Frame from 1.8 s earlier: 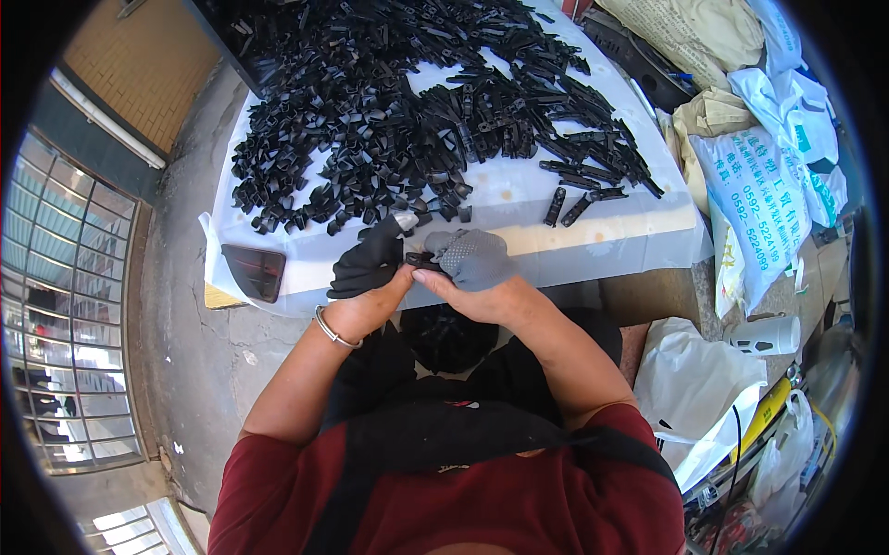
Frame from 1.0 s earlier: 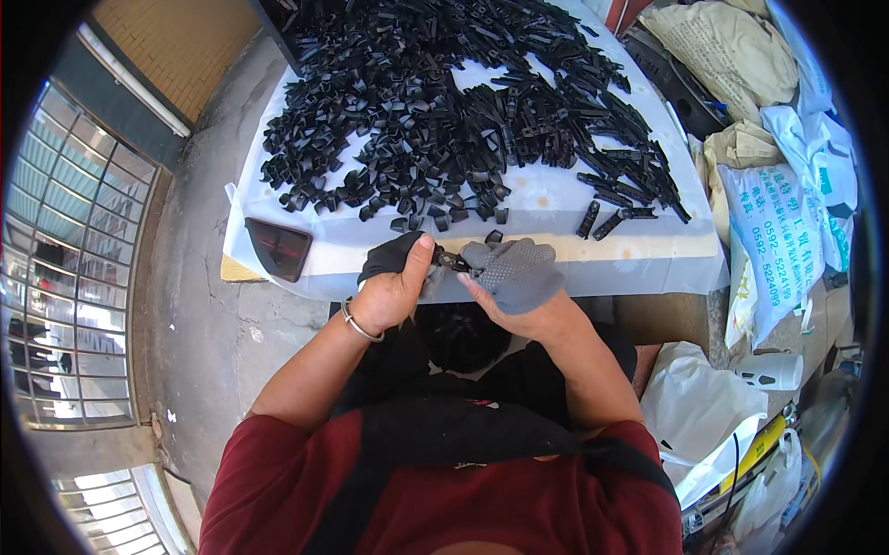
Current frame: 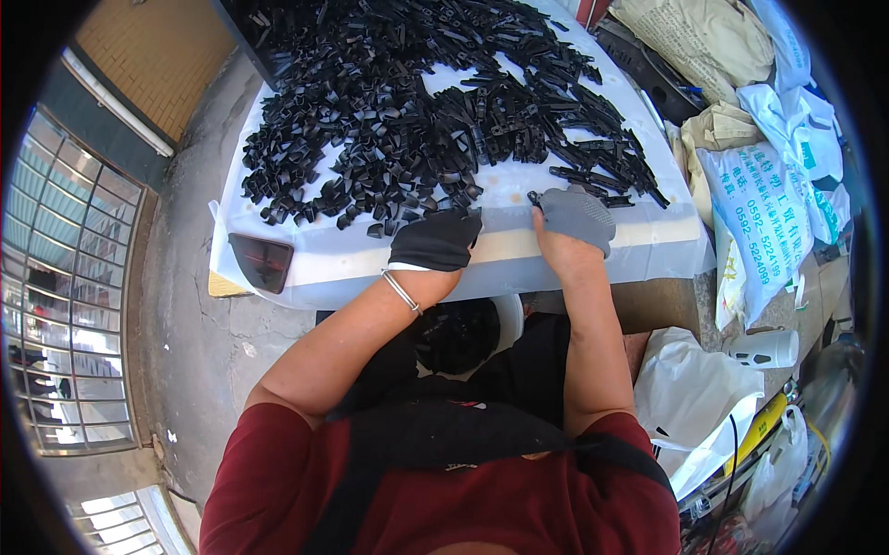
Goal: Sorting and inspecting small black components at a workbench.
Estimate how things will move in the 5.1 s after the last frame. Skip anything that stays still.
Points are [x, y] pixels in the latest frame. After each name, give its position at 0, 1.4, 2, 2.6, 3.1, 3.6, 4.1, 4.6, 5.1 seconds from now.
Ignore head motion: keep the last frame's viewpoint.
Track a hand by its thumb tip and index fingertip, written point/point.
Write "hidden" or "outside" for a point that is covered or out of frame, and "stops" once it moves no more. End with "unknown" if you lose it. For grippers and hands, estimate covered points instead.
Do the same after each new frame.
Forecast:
long black plastic strip: [536, 200] [438, 267] hidden hidden hidden hidden hidden hidden hidden
long black plastic strip: [577, 213] [577, 213] [574, 194] [450, 248] [428, 297] [429, 280] [422, 274] [424, 267] hidden
small curved black clip: hidden [416, 225] [417, 223] [414, 251] hidden hidden hidden hidden hidden
left hand: [466, 238]/[468, 227] [420, 246]/[426, 262] [417, 231]/[405, 221] [408, 243]/[409, 221] [424, 305]/[443, 249] [417, 282]/[427, 258] [409, 247]/[430, 257] [409, 244]/[414, 262] [431, 293]/[412, 292]
right hand: [539, 209]/[554, 209] [442, 284]/[448, 262] [573, 218]/[568, 205] [458, 256]/[452, 236] [440, 310]/[420, 284] [434, 285]/[429, 256] [420, 286]/[430, 263] [442, 284]/[450, 267] [475, 170]/[485, 159]

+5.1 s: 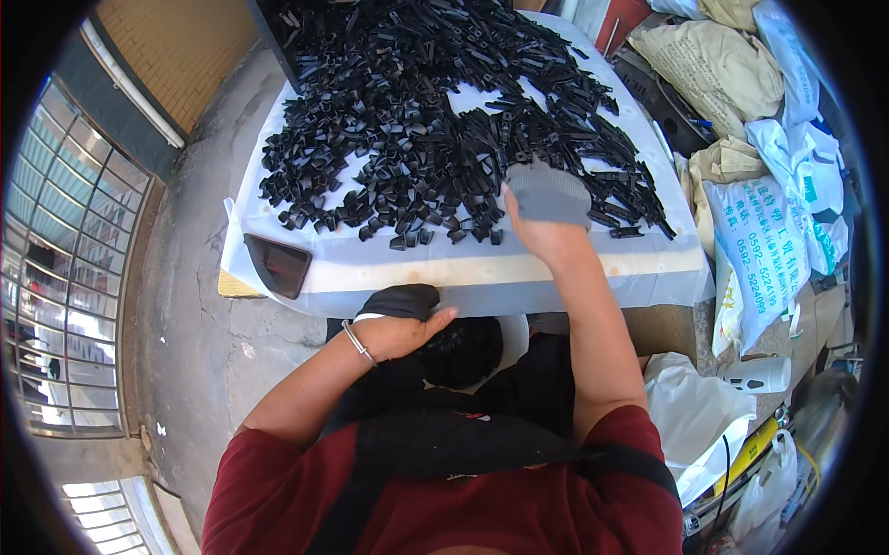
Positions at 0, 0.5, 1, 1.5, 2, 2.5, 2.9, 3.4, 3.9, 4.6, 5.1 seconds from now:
long black plastic strip: hidden hidden hidden [508, 236] [473, 247] [447, 282] [458, 274] [454, 269] [446, 295] hidden hidden
left hand: [449, 308]/[429, 306] [457, 247]/[456, 220] [433, 239]/[441, 226] [429, 251]/[423, 233] [425, 263]/[427, 242] [442, 269]/[454, 256] [449, 280]/[448, 294] [425, 246]/[428, 265] [440, 272]/[437, 290] [454, 239]/[451, 224] [438, 242]/[440, 222]
right hand: [501, 192]/[510, 182] [519, 200]/[525, 193] [545, 243]/[534, 227] [506, 250]/[510, 231] [482, 263]/[484, 246] [455, 295]/[452, 269] [462, 287]/[462, 268] [468, 288]/[475, 262] [453, 303]/[469, 287] [525, 247]/[529, 232] [541, 243]/[550, 238]

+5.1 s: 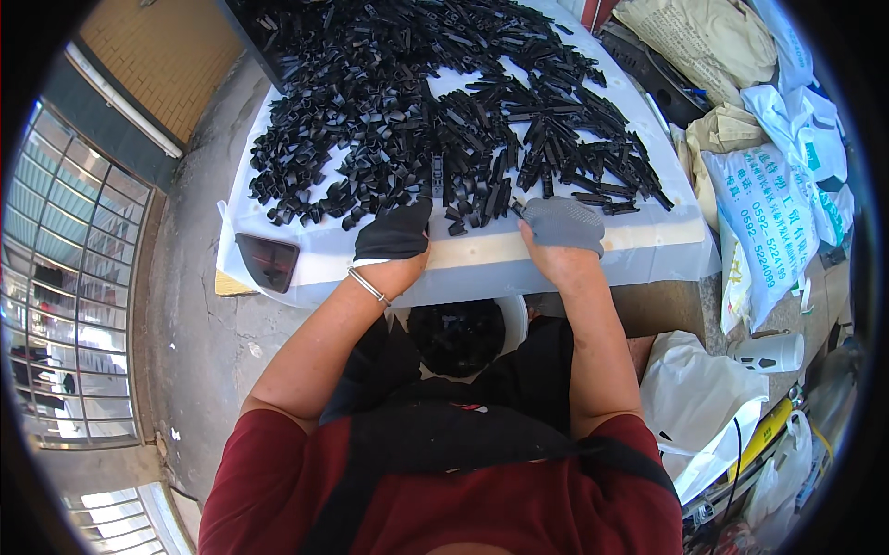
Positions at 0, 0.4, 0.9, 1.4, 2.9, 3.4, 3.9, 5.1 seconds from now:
long black plastic strip: [518, 210] [528, 204] [455, 252] [443, 259] hidden hidden hidden hidden
long black plastic strip: hidden hidden hidden hidden [472, 224] [431, 270] [437, 257] hidden
left hand: [421, 229]/[422, 209] [423, 240]/[414, 231] [432, 262]/[435, 264] [408, 234]/[428, 251] [431, 246]/[426, 216] [412, 260]/[418, 265] [410, 233]/[418, 256] [439, 224]/[440, 204]
right hand: [527, 222]/[537, 216] [535, 224]/[522, 203] [447, 268]/[449, 240] [455, 275]/[457, 252] [478, 235]/[478, 213] [432, 280]/[436, 253] [451, 274]/[461, 250] [503, 223]/[509, 204]

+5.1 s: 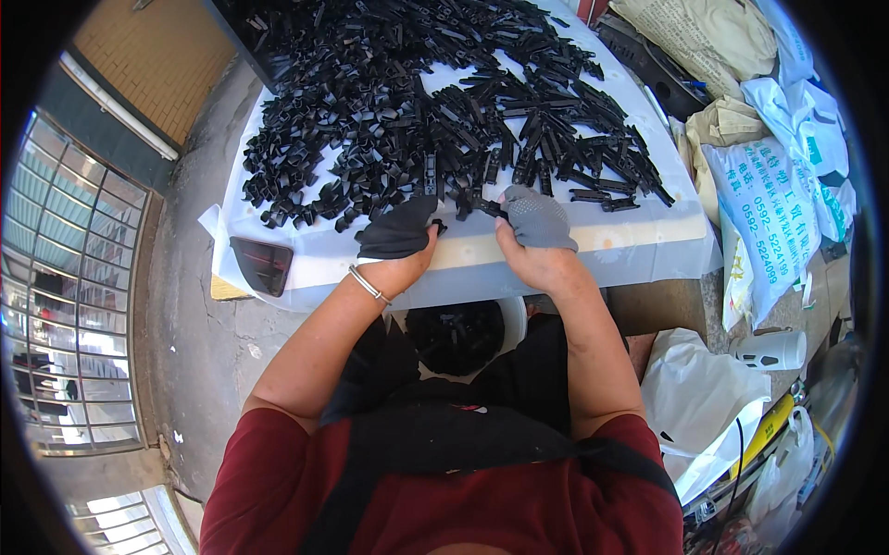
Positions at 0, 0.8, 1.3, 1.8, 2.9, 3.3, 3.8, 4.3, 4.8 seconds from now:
long black plastic strip: [490, 208] [436, 250] [433, 257] [425, 283] hidden hidden hidden hidden hidden
long black plastic strip: hidden hidden hidden hidden [443, 224] [462, 217] [449, 239] [432, 253] [421, 267]
left hand: [434, 224]/[435, 203] [400, 231]/[422, 254] [410, 237]/[421, 259] [420, 290]/[403, 288] [424, 242]/[426, 230] [411, 229]/[419, 214] [408, 237]/[420, 239] [397, 228]/[412, 246] [409, 242]/[415, 264]
right hand: [499, 221]/[505, 202] [452, 261]/[456, 243] [452, 272]/[460, 249] [443, 293]/[445, 281] [436, 234]/[439, 223] [446, 228]/[452, 216] [435, 247]/[433, 236] [443, 269]/[444, 248] [431, 282]/[439, 262]

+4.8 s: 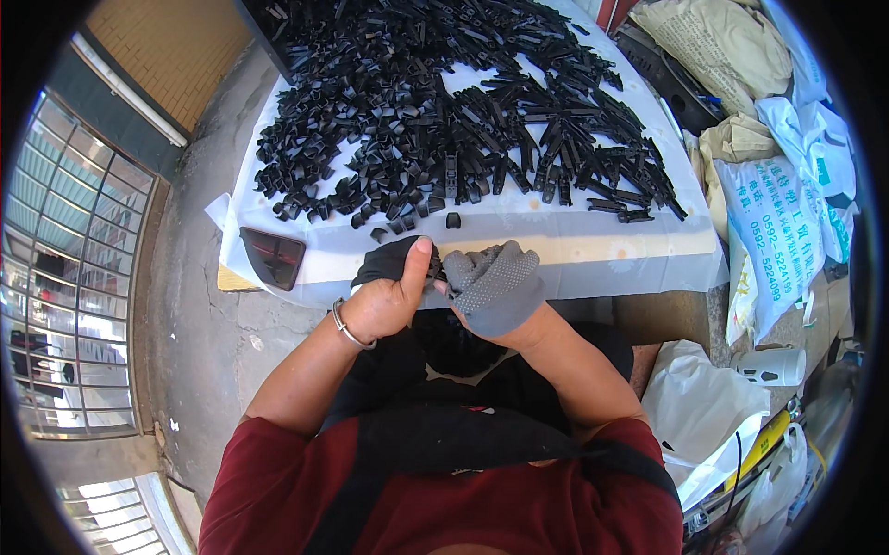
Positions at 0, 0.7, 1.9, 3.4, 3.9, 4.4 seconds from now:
left hand: [428, 242]/[431, 264] [420, 234]/[423, 261] [453, 236]/[455, 220] [418, 262]/[420, 252] [410, 236]/[418, 253] [413, 239]/[419, 256]
right hand: [447, 283]/[456, 264] [450, 286]/[457, 264] [465, 183]/[453, 165] [432, 288]/[436, 262] [446, 278]/[453, 255] [449, 278]/[457, 255]

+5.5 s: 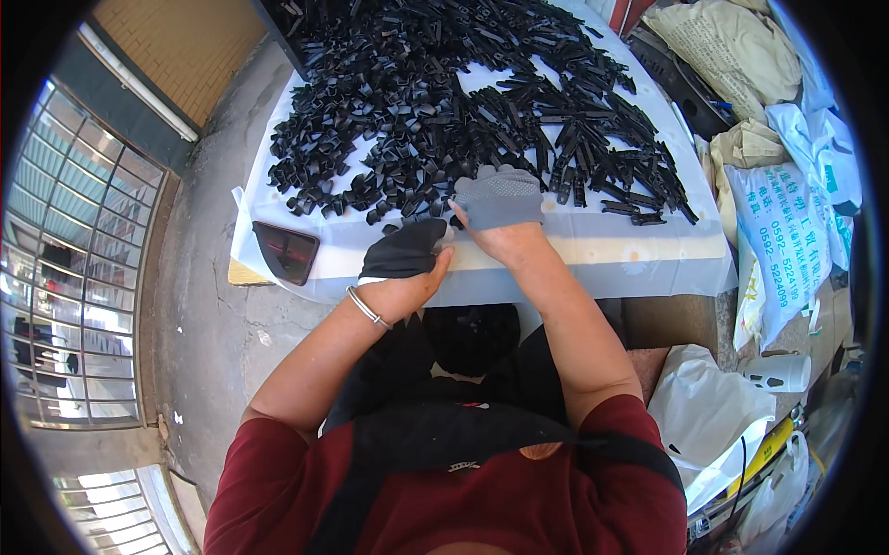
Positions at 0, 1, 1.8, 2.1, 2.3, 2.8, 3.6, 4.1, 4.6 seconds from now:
long black plastic strip: hidden [461, 240] [454, 249] [458, 258] [457, 261] [455, 261] hidden hidden hidden
left hand: [450, 253]/[437, 234] [456, 239]/[455, 239] [430, 220]/[443, 241] [445, 235]/[445, 252] [444, 240]/[442, 259] [442, 243]/[442, 260] [459, 224]/[450, 205] [437, 226]/[431, 200] [448, 237]/[460, 220]
right hand: [467, 205]/[469, 190] [472, 258]/[471, 235] [469, 264]/[472, 242] [458, 274]/[464, 258] [451, 274]/[458, 256] [454, 279]/[458, 260] [512, 187]/[517, 178] [533, 197]/[537, 183] [473, 237]/[474, 220]

